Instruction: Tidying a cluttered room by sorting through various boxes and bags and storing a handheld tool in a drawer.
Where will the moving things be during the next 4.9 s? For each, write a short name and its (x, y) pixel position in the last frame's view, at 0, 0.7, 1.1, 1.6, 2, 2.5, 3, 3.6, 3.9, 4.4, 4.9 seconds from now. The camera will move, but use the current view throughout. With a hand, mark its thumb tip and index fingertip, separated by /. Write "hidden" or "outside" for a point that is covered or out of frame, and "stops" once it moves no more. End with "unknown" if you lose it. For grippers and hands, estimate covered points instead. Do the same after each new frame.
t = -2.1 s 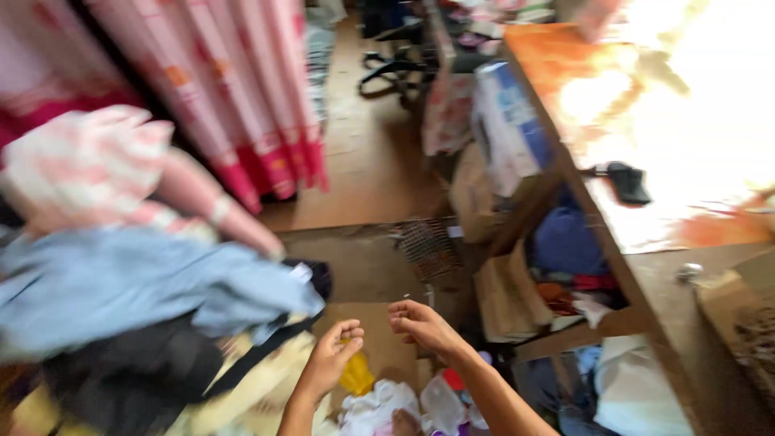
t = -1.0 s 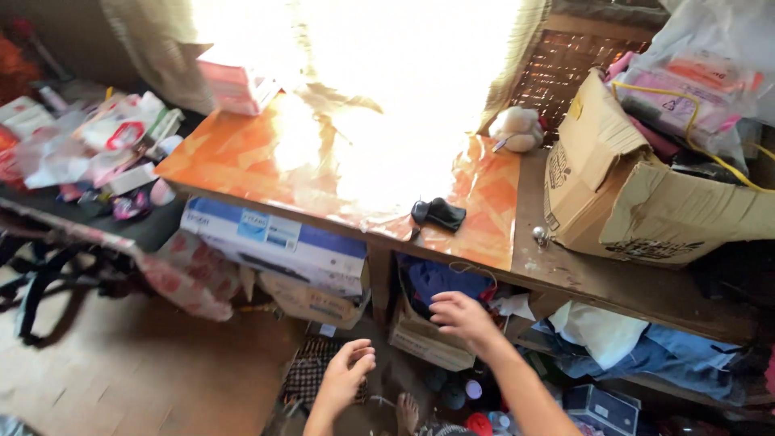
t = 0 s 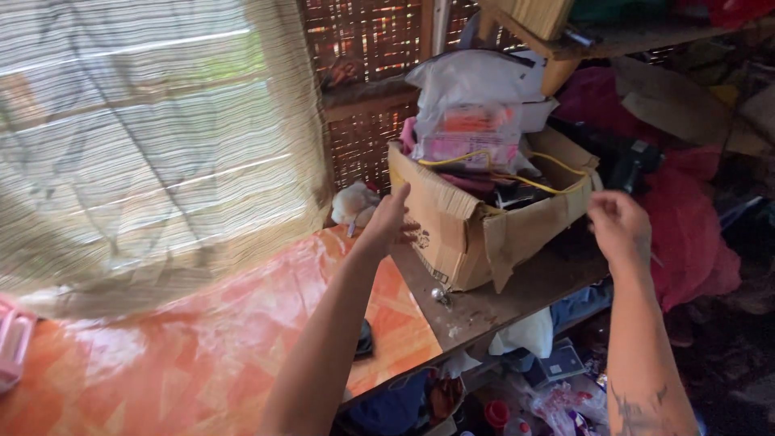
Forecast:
brown cardboard box of clutter: (490, 218) (494, 215) (467, 224) (374, 266) (194, 349) (134, 415) (136, 425) (127, 430) outside stops
small white carton with torn flap: (527, 97) (527, 97) (527, 97) (527, 97) (527, 97) (527, 97) (300, 171) (334, 148) (423, 150) (466, 305) (487, 356)
left hand: (406, 186)/(405, 198) (449, 170)/(412, 170) (391, 167)/(382, 169) (244, 201)/(243, 203) outside/(7, 306) outside outside outside outside (336, 406)/(363, 399) (428, 408)/(459, 426)
right hand: (589, 204)/(589, 195) (565, 154)/(572, 150) (532, 172)/(550, 172) (450, 197)/(468, 197) (251, 271)/(280, 272) (174, 312)/(220, 312) (161, 167)/(204, 181) (226, 182)/(238, 171) (351, 205)/(335, 182) (476, 373)/(451, 347) (530, 419)/(538, 399)

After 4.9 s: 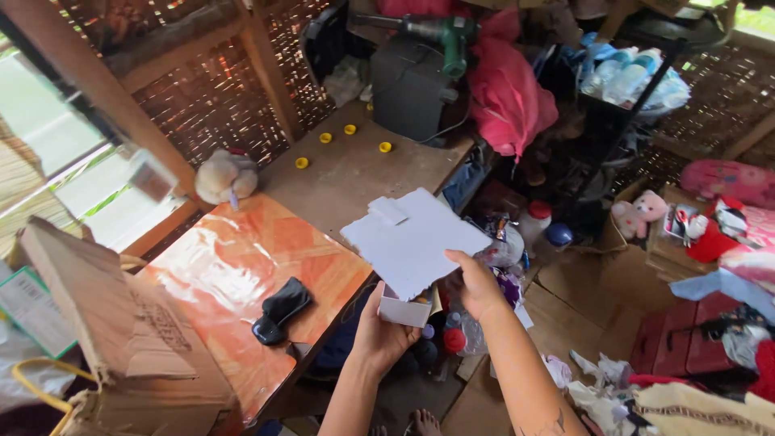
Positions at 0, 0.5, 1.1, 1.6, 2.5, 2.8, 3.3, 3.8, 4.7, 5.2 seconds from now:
small white carton with torn flap: (412, 248) (462, 293) (563, 355) (629, 353) outside outside outside outside outside outside
left hand: (378, 284)/(406, 285) (423, 306)/(445, 301) (538, 335)/(552, 347) (625, 339)/(621, 346) outside outside outside outside outside outside
right hand: (450, 254)/(451, 242) (500, 322)/(489, 309) (596, 388)/(582, 375) (659, 372)/(651, 369) outside outside outside outside outside outside

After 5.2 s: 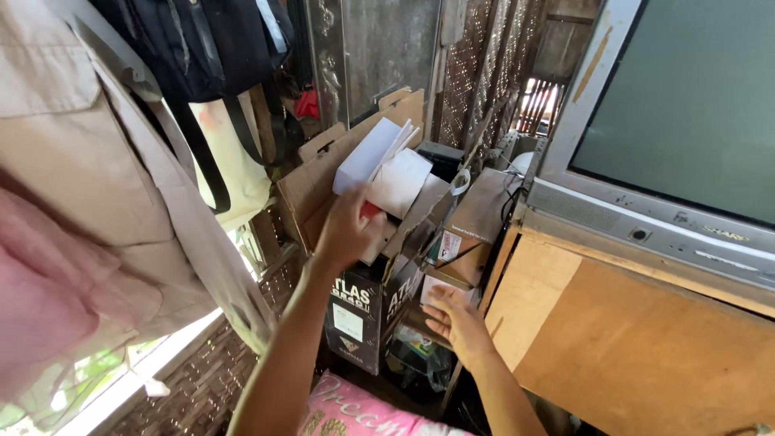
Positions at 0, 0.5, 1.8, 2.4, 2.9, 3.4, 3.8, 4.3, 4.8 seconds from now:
left hand: (381, 218)/(371, 189) (396, 422)/(399, 378) unknown
right hand: (442, 296)/(434, 291) (511, 389)/(508, 367) unknown

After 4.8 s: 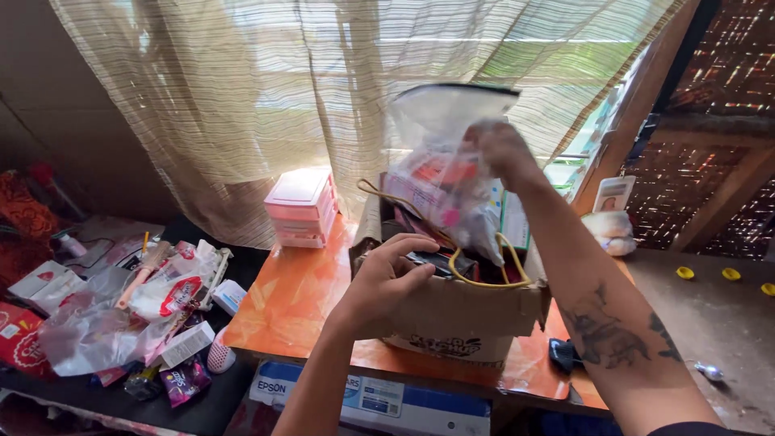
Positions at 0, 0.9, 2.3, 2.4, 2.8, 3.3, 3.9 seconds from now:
brown cardboard box of clutter: (451, 291) (426, 272) (426, 272) (426, 272) (426, 272) (427, 290) (429, 305)
clear zip bag with pink and orange items: (446, 163) (275, 189) (312, 272) (313, 271) (304, 282) stops
left hand: (428, 270)/(434, 250) (237, 244)/(261, 239) (282, 302)/(288, 265) (301, 284)/(301, 253) (349, 224)/(343, 198) (368, 227)/(357, 234) (366, 231)/(356, 232)
right hand: (471, 136)/(470, 139) (305, 144)/(299, 148) (310, 345)/(318, 331) (315, 375)/(325, 344) (373, 383)/(361, 347) (523, 236)/(546, 229) (537, 283)/(556, 284)

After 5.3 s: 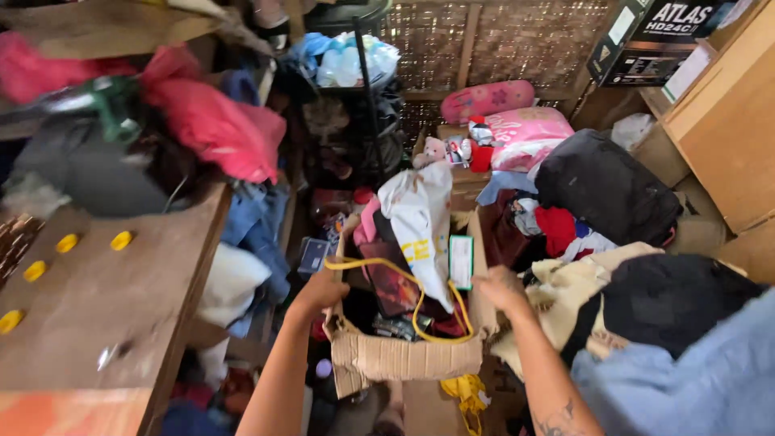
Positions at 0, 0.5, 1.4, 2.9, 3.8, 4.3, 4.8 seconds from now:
brown cardboard box of clutter: (406, 315) (419, 264) (456, 249) (456, 229) (456, 229) (456, 229) hidden
left hand: (345, 286)/(339, 258) (375, 262)/(372, 246) (430, 258)/(421, 245) (443, 230)/(441, 222) (367, 196)/(358, 180) (310, 343)/(290, 337) outside
right hand: (471, 278)/(489, 284) (467, 258)/(475, 262) (491, 245)/(493, 247) (478, 217)/(491, 201) (408, 189)/(404, 178) (322, 278)/(306, 270) (243, 409)/(227, 402)

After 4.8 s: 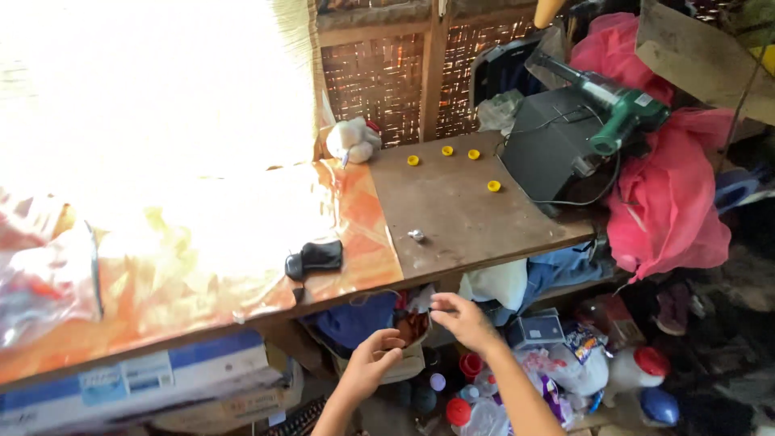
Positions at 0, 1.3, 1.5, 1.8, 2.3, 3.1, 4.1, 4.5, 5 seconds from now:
yellow bottle cap: (413, 160) (429, 160) (430, 166) (440, 175) (448, 195) (441, 187) (434, 204) (447, 257) (490, 317)
yellow bottle cap: (447, 150) (447, 150) (447, 150) (447, 150) (447, 150) (466, 149) (436, 191) (445, 248) (493, 314)
yellow bottle cap: (473, 154) (473, 154) (473, 154) (473, 154) (473, 154) hidden (438, 192) (446, 250) (492, 314)
yellow bottle cap: (494, 185) (504, 185) (505, 186) (492, 171) (451, 181) (443, 176) (435, 198) (447, 253) (491, 315)
left hand: (399, 349)/(399, 332) (432, 160)/(436, 144) (432, 160)/(435, 153) (440, 162)/(445, 162) (453, 166)/(456, 172) (440, 164)/(447, 168) (434, 181)/(447, 187) (446, 233)/(461, 242) (501, 300)/(500, 309)
right hand: (434, 314)/(433, 298) (500, 187)/(503, 178) (500, 188)/(501, 179) (486, 174)/(492, 162) (476, 160)/(477, 150) (459, 156)/(457, 146) (432, 194)/(433, 179) (440, 249)/(445, 233) (512, 334)/(517, 326)

